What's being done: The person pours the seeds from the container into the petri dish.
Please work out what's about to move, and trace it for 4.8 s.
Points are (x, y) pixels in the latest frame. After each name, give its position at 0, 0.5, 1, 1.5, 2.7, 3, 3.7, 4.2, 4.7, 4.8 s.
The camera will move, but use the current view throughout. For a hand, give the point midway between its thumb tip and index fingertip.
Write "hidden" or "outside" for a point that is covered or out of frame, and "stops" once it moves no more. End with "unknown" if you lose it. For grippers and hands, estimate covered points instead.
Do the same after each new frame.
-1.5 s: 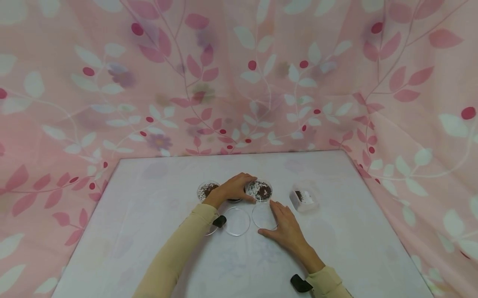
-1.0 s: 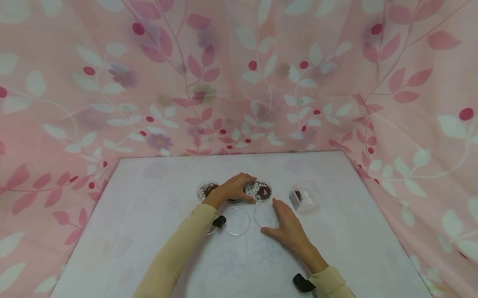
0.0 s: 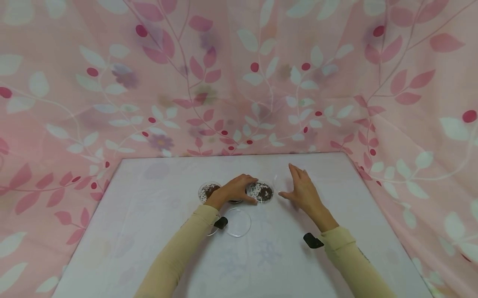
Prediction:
clear petri dish lid: (284, 181) (281, 185) (278, 185) (268, 185) (261, 188) (261, 189) stops
right hand: (284, 180) (281, 185) (278, 186) (267, 184) (254, 190) (255, 191) unknown

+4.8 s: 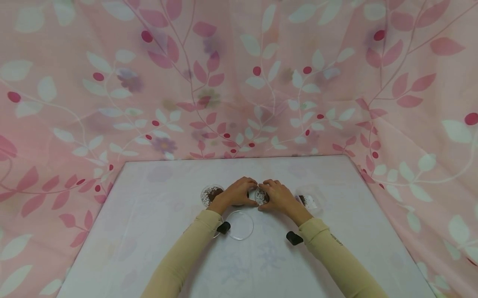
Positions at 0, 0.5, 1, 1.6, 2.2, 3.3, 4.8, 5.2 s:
clear petri dish lid: (240, 225) (240, 225) (240, 225) (240, 225) (240, 225) (240, 225) (260, 187) (255, 186)
left hand: (257, 197) (248, 192) (234, 196) stops
right hand: (257, 197) (257, 198) (257, 198) (256, 196) (243, 210) (238, 227) (256, 186) (255, 186)

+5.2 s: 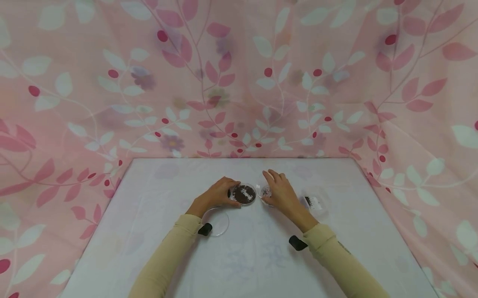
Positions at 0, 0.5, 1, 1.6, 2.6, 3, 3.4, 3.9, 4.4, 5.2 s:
clear petri dish lid: (261, 185) (260, 186) (258, 186) (247, 190) (244, 191) stops
left hand: (239, 195) (239, 195) (239, 195) (241, 196) (238, 196) (238, 196) (236, 197) (236, 197) (230, 194) (216, 193)
right hand: (262, 185) (260, 186) (258, 187) (245, 189) (236, 195) (236, 196) (236, 197) (236, 197) (234, 196) (218, 216)

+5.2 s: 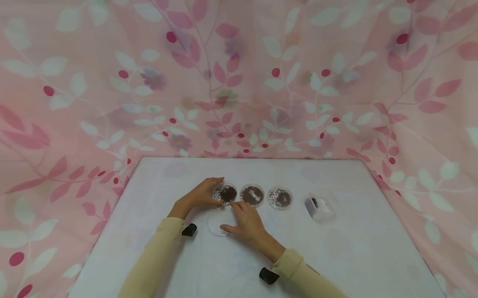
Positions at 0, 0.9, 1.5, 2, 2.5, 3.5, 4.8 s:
clear petri dish lid: (220, 222) (220, 222) (221, 221) (228, 212) (240, 185) (237, 187) (225, 191)
right hand: (224, 215) (220, 224) (221, 224) (227, 212) (240, 185) (237, 188) (219, 190)

